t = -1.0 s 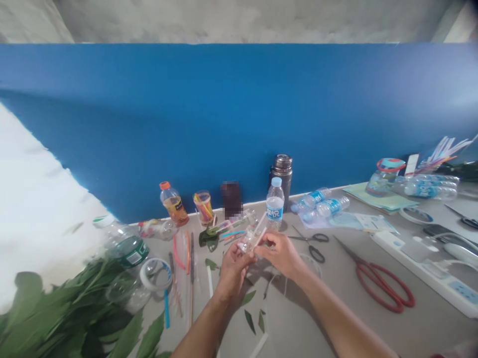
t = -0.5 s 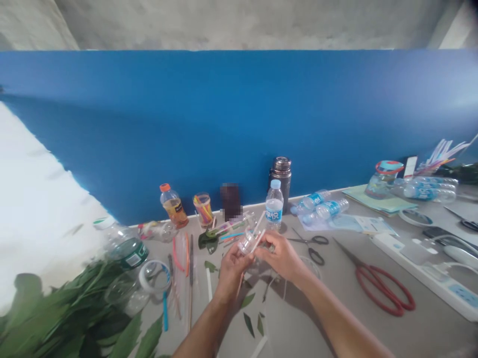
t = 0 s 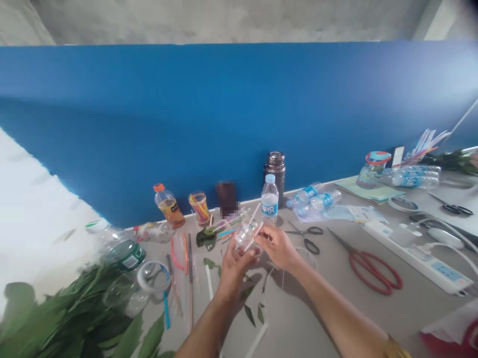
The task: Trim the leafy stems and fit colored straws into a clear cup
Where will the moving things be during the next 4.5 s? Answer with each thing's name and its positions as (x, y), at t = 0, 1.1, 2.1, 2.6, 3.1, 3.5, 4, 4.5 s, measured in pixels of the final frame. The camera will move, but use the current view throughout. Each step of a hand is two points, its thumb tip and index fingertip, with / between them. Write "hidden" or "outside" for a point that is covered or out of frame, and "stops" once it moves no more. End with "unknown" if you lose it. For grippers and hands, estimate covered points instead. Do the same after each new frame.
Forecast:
clear plastic cup: (246, 236) (251, 249) stops
short white straw: (253, 217) (249, 229) stops
short blue straw: (226, 233) (226, 233) (226, 233) (226, 233) (240, 227) (235, 208) (258, 230) (251, 233)
left hand: (255, 250)/(246, 231) (231, 225)/(223, 219) (222, 232)/(225, 237) (230, 234)/(232, 233) (225, 237)/(228, 238) (219, 226)/(223, 225) (237, 235)/(238, 227) (237, 234)/(236, 232)
right hand: (257, 237)/(256, 243) (260, 238)/(251, 236) (267, 223)/(270, 240) (267, 224)/(272, 240) (268, 223)/(270, 239) (269, 223)/(268, 233) (265, 227)/(262, 226) (260, 231)/(253, 232)

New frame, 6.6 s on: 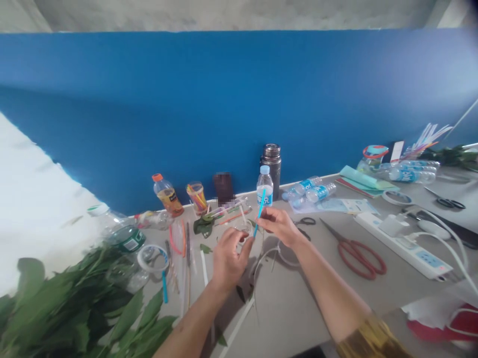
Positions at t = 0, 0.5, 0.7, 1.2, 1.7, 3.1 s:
short blue straw: (259, 214) (259, 219) (261, 220) (261, 221) (246, 221) (254, 225)
left hand: (250, 238)/(248, 241) (251, 242)/(251, 248) (254, 245)/(253, 253) (256, 245)/(256, 253) (236, 231)/(238, 231) (245, 244)/(241, 218)
right hand: (255, 221)/(259, 224) (259, 213)/(259, 215) (262, 209)/(259, 210) (258, 215)/(257, 218) (262, 214)/(251, 213) (254, 231)/(254, 234)

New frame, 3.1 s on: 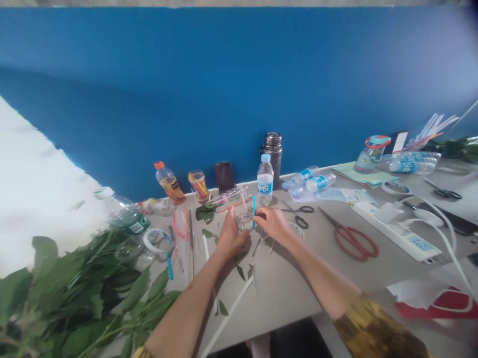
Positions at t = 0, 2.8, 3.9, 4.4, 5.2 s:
short blue straw: (254, 212) (252, 213) (252, 215) (251, 216) (255, 199)
right hand: (254, 218)/(254, 220) (251, 224)/(254, 227) (251, 227)/(254, 228) (253, 227)/(252, 228) (248, 216)/(250, 217)

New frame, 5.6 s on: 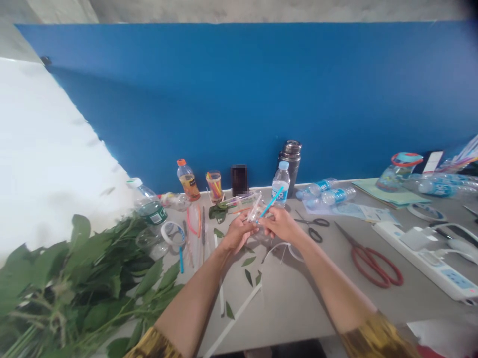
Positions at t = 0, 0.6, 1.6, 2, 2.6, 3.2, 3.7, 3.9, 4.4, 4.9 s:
short white straw: (256, 206) (258, 206) (260, 205) (251, 211) (261, 215) (261, 220) stops
short blue straw: (270, 204) (272, 205) (272, 208) (263, 212) (243, 216) stops
left hand: (260, 225)/(259, 211) (261, 227)/(259, 213) (260, 227)/(247, 203) (260, 230)/(246, 201) (251, 230)/(250, 205) (245, 228)/(247, 208) (222, 236)/(219, 233) (222, 237)/(221, 234) (211, 237)/(207, 232) (208, 234)/(206, 231)
right hand: (259, 221)/(261, 222) (261, 222)/(262, 225) (263, 216)/(267, 224) (256, 226)/(257, 232) (273, 220)/(264, 206) (276, 220)/(267, 210) (274, 216)/(268, 215) stops

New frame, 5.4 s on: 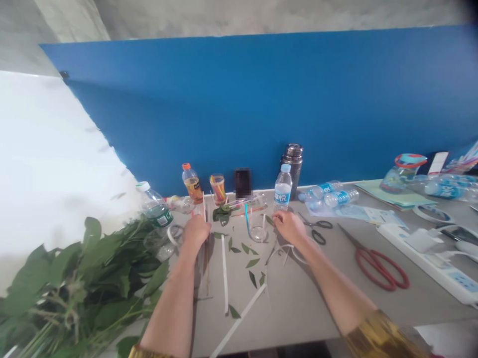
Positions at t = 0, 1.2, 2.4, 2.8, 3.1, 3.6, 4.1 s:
short yellow straw: hidden hidden hidden hidden (216, 184) (212, 164) (271, 212)
left hand: (206, 224)/(204, 222) (214, 186)/(217, 188) (213, 183)/(215, 184) (212, 181)/(215, 181) (211, 174)/(214, 177) (198, 153)/(207, 149) (263, 193)/(267, 190)

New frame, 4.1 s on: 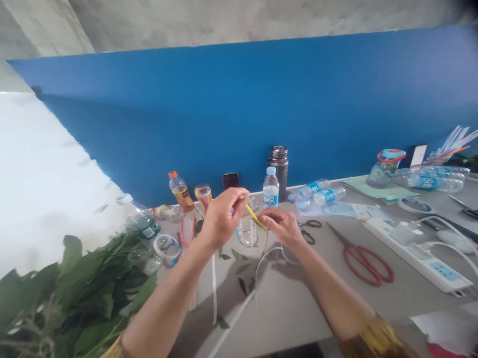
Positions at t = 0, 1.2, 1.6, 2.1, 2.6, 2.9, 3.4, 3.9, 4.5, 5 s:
short blue straw: (238, 232) (235, 223) (235, 223) (235, 224) (233, 219) (232, 220) (225, 221) (221, 218) (215, 215) (216, 213)
short yellow straw: (255, 217) (259, 220) (258, 221) (257, 222) (256, 222) (255, 222) (247, 223) (240, 221) (233, 220) (235, 223)
left hand: (245, 199)/(249, 196) (244, 243)/(241, 221) (245, 246)/(242, 223) (245, 244)/(243, 221) (246, 240)/(243, 230) (251, 237)/(251, 229) (250, 232)/(248, 239) (246, 230)/(247, 235) (241, 228)/(240, 232) (241, 230)/(241, 235)
right hand: (259, 216)/(257, 222) (262, 225)/(259, 228) (260, 227)/(259, 230) (261, 231)/(257, 231) (260, 231)/(258, 233) (261, 231)/(256, 233) (253, 233)/(251, 235) (249, 234)/(247, 235) (245, 236)/(249, 229) (244, 238)/(248, 226)

